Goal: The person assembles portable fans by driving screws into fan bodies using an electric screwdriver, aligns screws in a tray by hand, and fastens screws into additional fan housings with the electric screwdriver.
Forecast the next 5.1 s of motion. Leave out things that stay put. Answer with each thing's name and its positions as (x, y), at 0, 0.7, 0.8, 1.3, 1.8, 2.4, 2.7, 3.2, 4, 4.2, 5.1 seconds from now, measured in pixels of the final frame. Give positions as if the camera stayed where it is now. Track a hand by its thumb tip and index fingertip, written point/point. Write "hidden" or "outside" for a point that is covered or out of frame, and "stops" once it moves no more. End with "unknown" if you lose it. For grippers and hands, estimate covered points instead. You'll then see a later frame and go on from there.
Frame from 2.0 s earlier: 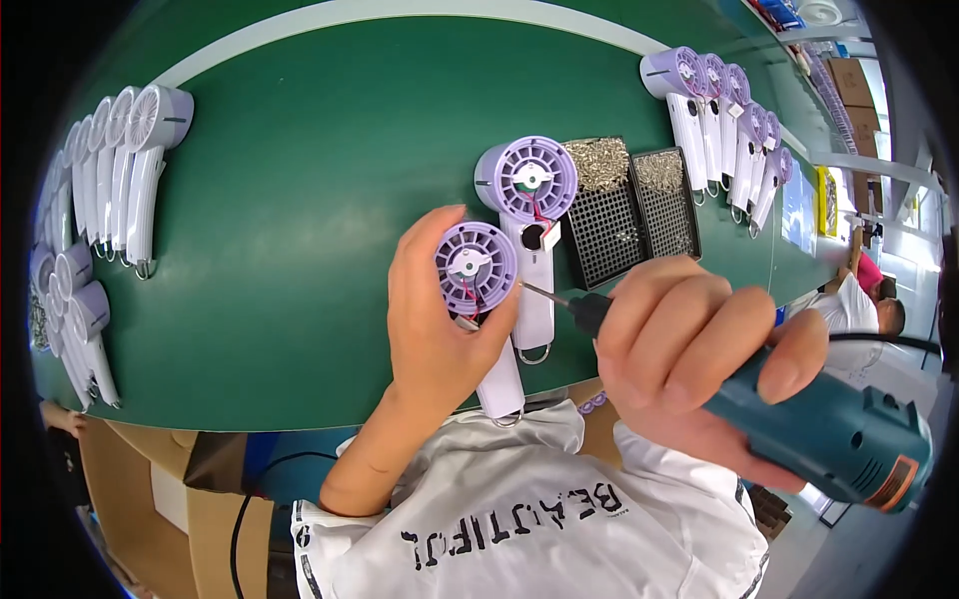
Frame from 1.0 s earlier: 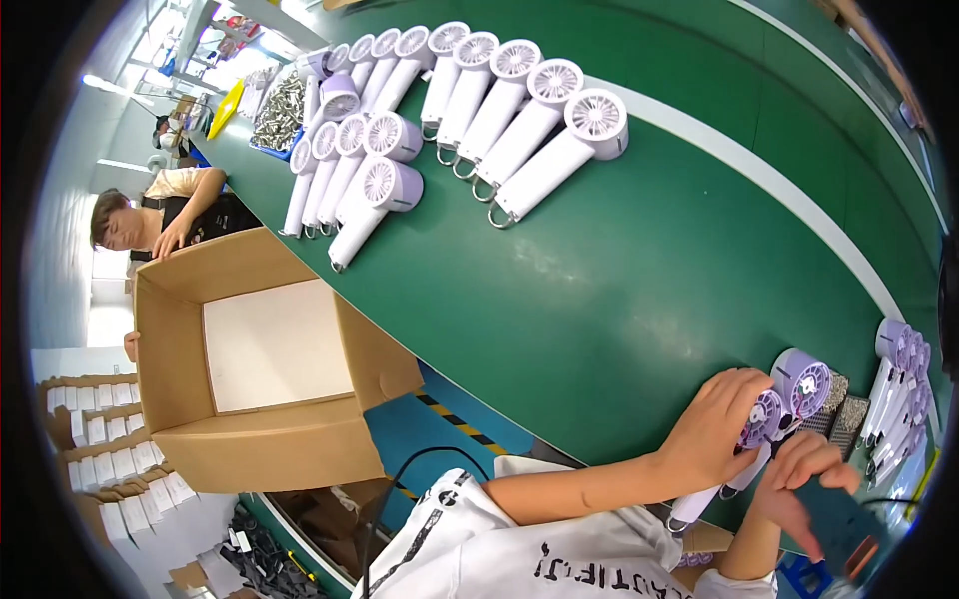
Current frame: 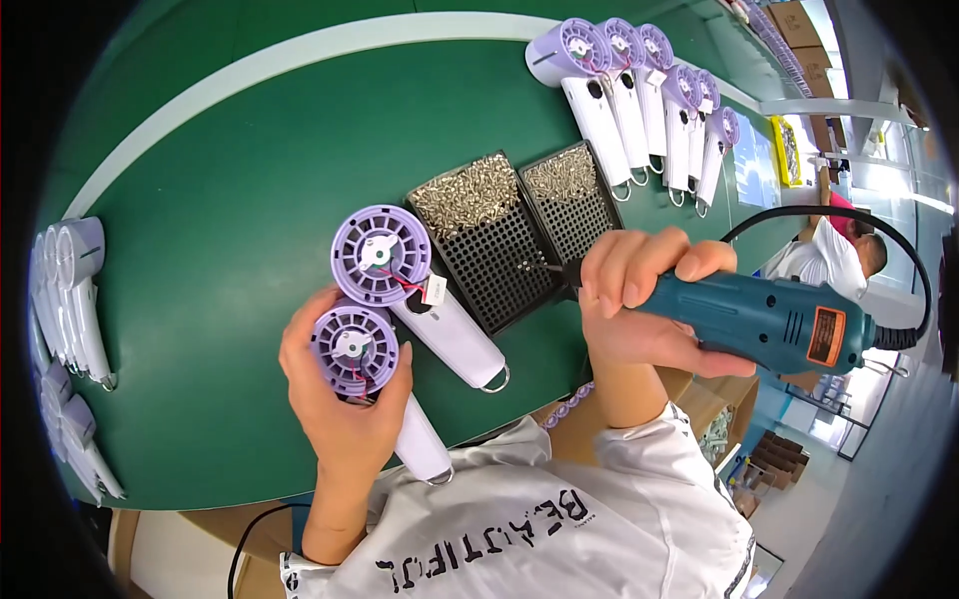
teal electric screwdriver: (734, 311) (729, 318) (741, 320) (597, 554) (459, 414) (500, 362) (766, 311) (726, 299) (722, 455) (589, 554) (552, 527)
lilac handheld fan with open head: (382, 386) (382, 388) (379, 388) (370, 397) (360, 390) (372, 400) (388, 399) (394, 387) (389, 392) (380, 397) (373, 405)
left hand: (397, 353)/(328, 295) (400, 348)/(335, 291) (401, 348)/(337, 292) (419, 339)/(349, 284) (431, 344)/(367, 289) (424, 332)/(358, 285) (413, 339)/(353, 290) (405, 346)/(341, 292) (423, 336)/(362, 283) (421, 341)/(354, 286) (429, 342)/(365, 286)
right hand: (760, 388)/(698, 267) (743, 399)/(675, 264) (764, 406)/(711, 268) outside/(461, 529) (598, 556)/(311, 343) (608, 491)/(341, 296) (790, 398)/(742, 275) (748, 377)/(684, 251) (779, 541)/(755, 456) outside/(507, 548) (598, 595)/(383, 463)

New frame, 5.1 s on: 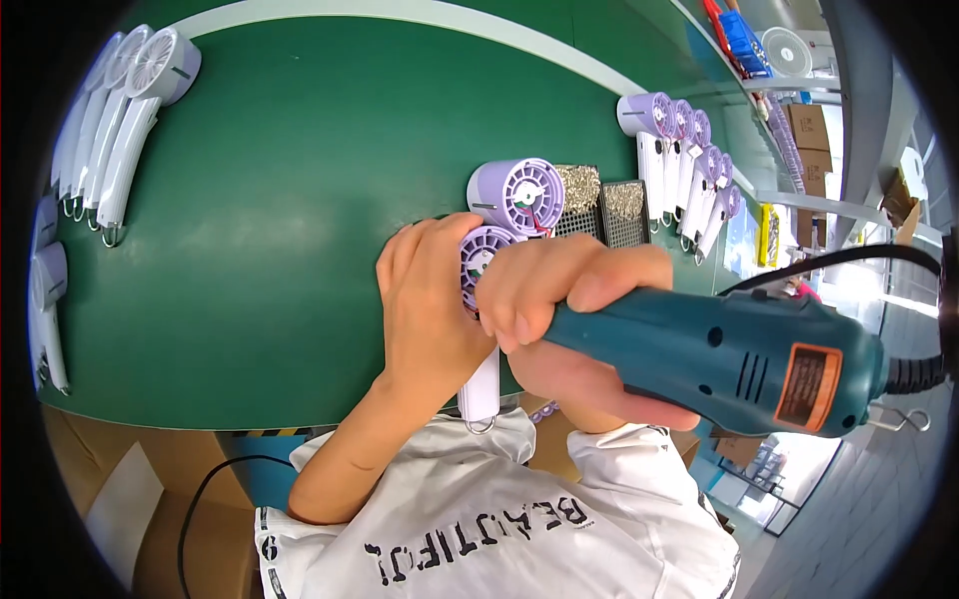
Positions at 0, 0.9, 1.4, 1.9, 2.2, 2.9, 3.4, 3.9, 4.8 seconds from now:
teal electric screwdriver: (704, 347) (660, 366) (711, 365) (590, 305) (529, 300) (726, 351) (722, 316) (717, 320) (672, 279)
lilac handheld fan with open head: (482, 314) (473, 334) (479, 285) (479, 285) (409, 226) (704, 232) (701, 202) (731, 235) (731, 235)
lilac handheld fan with open head: (524, 225) (524, 225) (524, 225) (524, 225) (458, 221) (695, 251) (713, 220) (738, 252) (738, 252)
black screw tray: (577, 204) (577, 204) (577, 204) (577, 204) (577, 204) (577, 204) (577, 204) (577, 204) (521, 228)
left hand: (499, 293)/(481, 222) (503, 293)/(480, 220) (500, 242)/(509, 119) (480, 259)/(417, 152) (462, 287)/(411, 241) (669, 307)/(671, 248) (704, 236)/(697, 221) (527, 403)/(536, 385) (475, 280)/(497, 140)
right hand: (695, 460)/(604, 301) (655, 417)/(552, 299) (693, 381)/(632, 337) (527, 330)/(550, 310) (485, 334)/(501, 307) (697, 330)/(688, 328) (702, 308)/(685, 312) (696, 307)/(686, 310) (641, 283)/(650, 281)

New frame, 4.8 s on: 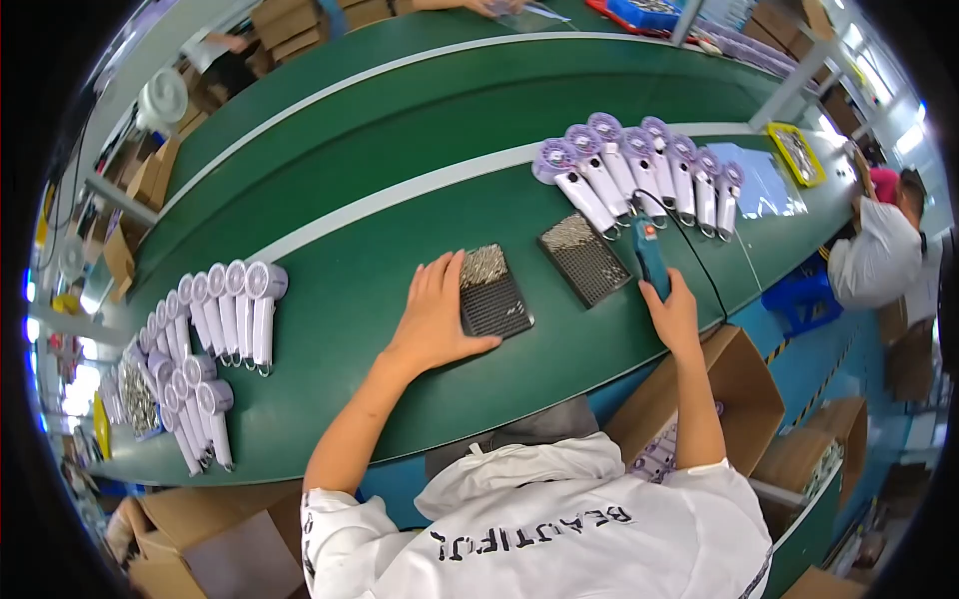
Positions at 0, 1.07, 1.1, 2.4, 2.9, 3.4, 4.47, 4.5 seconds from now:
teal electric screwdriver: (652, 262) (683, 252) (684, 253) (676, 255) stops
black screw tray: (490, 294) (461, 308) (461, 308) (453, 314) stops
black screw tray: (584, 259) (584, 259) (584, 259) (584, 259) (584, 259) (584, 259) (550, 292) (556, 298)
left hand: (492, 340)/(454, 251) (462, 308)/(446, 264) (435, 290)/(425, 256) (429, 328)/(422, 296) (443, 353)/(417, 300) (440, 354)/(438, 282) (566, 333)/(559, 264) (562, 332)/(560, 257)
right hand: (646, 281)/(662, 274) (668, 267)/(692, 259) (669, 267)/(692, 259) (431, 263)/(430, 258) (466, 312)/(456, 298) (459, 354)/(450, 337) (555, 342)/(591, 280) (558, 345)/(595, 281)

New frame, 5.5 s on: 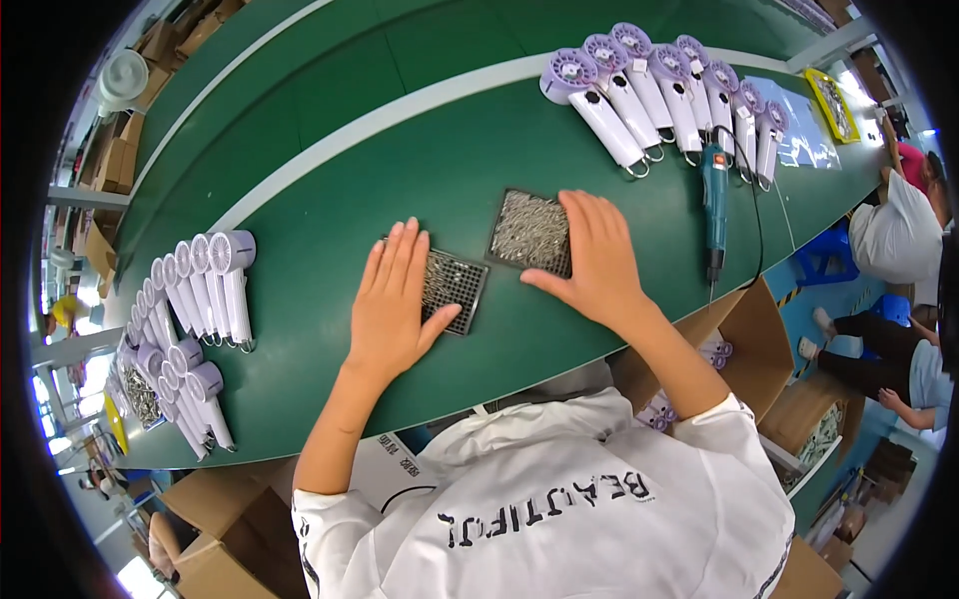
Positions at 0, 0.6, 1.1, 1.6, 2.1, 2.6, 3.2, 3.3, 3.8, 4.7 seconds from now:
black screw tray: (437, 288) (429, 288) (429, 288) (429, 288) (448, 293) (444, 292) (451, 295) (451, 289) (447, 279) (165, 32)
black screw tray: (545, 235) (548, 243) (551, 237) (549, 237) (556, 239) (569, 246) stops
left hand: (447, 302)/(417, 233) (433, 200)/(432, 154) (457, 184)/(459, 172) (413, 289)/(382, 211) (450, 334)/(395, 248) (430, 332)/(400, 249) (434, 331)/(409, 253) (431, 329)/(407, 249) (370, 317)/(350, 238) (362, 262)/(360, 235)
right hand: (536, 272)/(575, 192) (544, 280)/(578, 197) (537, 277)/(572, 193) (543, 263)/(554, 210) (549, 286)/(537, 252) (472, 339)/(448, 303) (450, 341)/(429, 321) (460, 345)/(436, 316) (461, 326)/(469, 242) unknown

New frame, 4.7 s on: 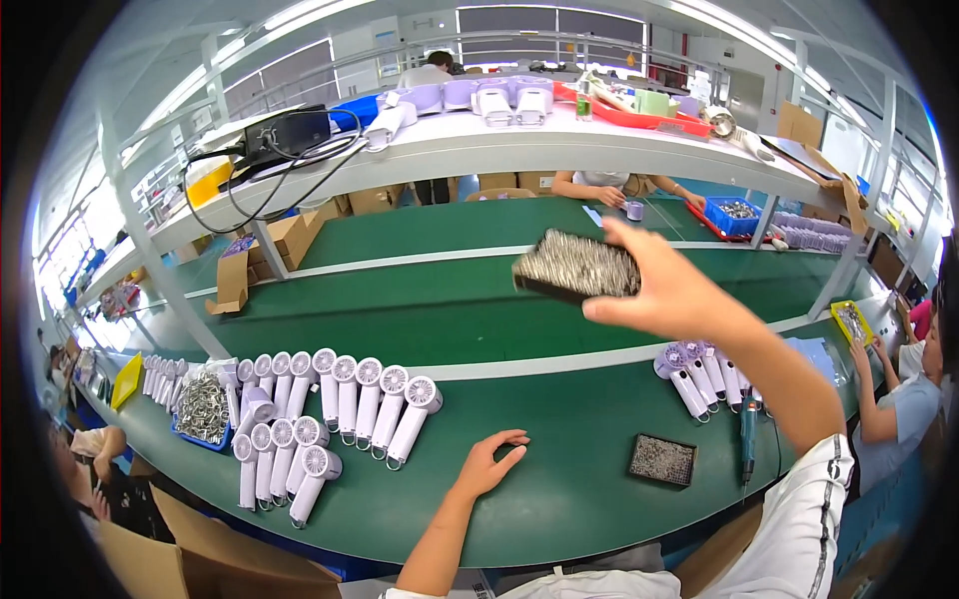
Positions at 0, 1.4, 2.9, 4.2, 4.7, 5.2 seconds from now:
black screw tray: (662, 460) hidden (581, 440) (609, 480) (608, 483) (615, 470)
left hand: (521, 450)/(522, 432) (518, 453)/(519, 437) (555, 463)/(562, 410) (580, 500)/(592, 444) (577, 502)/(585, 448) (562, 460)/(558, 429)
right hand: (594, 312)/(614, 224) (416, 117)/(471, 98) (628, 449)/(652, 407) (638, 488)/(635, 470) (599, 496)/(602, 467) (611, 497)/(635, 440)

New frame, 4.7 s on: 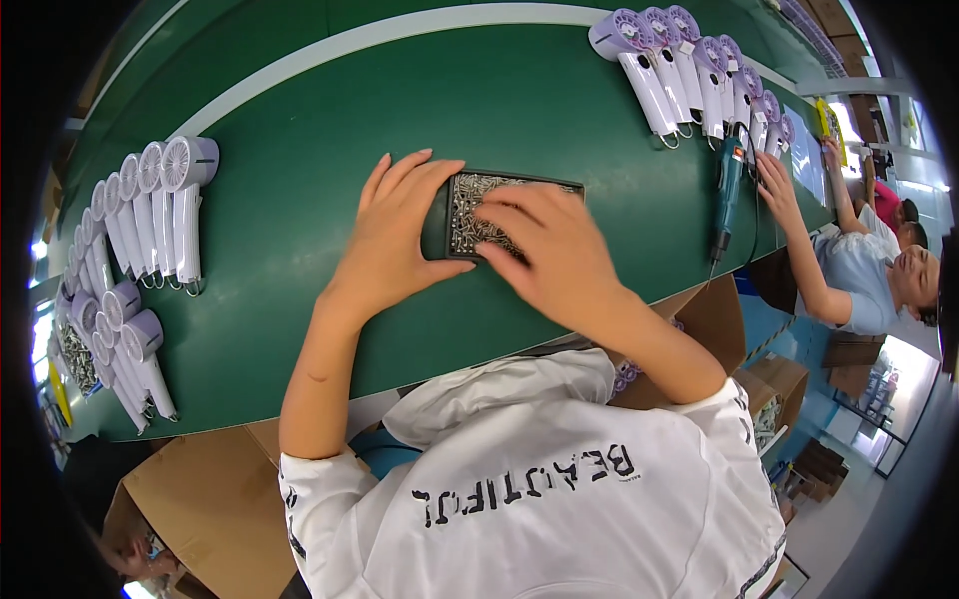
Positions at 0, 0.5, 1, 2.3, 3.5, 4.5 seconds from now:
teal electric screwdriver: (727, 195) (727, 195) (727, 195) (727, 195) (737, 181) (752, 244)
black screw tray: (512, 219) (544, 191) (552, 199) (534, 224) (500, 118) (536, 115)
bunch of three lilac fans with grilles: (165, 207) (165, 207) (165, 207) (165, 207) (165, 207) (211, 190)
left hand: (463, 258)/(466, 165) (416, 201)/(412, 134) (418, 196)/(419, 157) (496, 277)/(490, 154) (520, 187)/(444, 112) (258, 201)/(188, 209)
right hand: (497, 253)/(498, 203) (518, 248)/(559, 153) (515, 252)/(555, 155) unknown

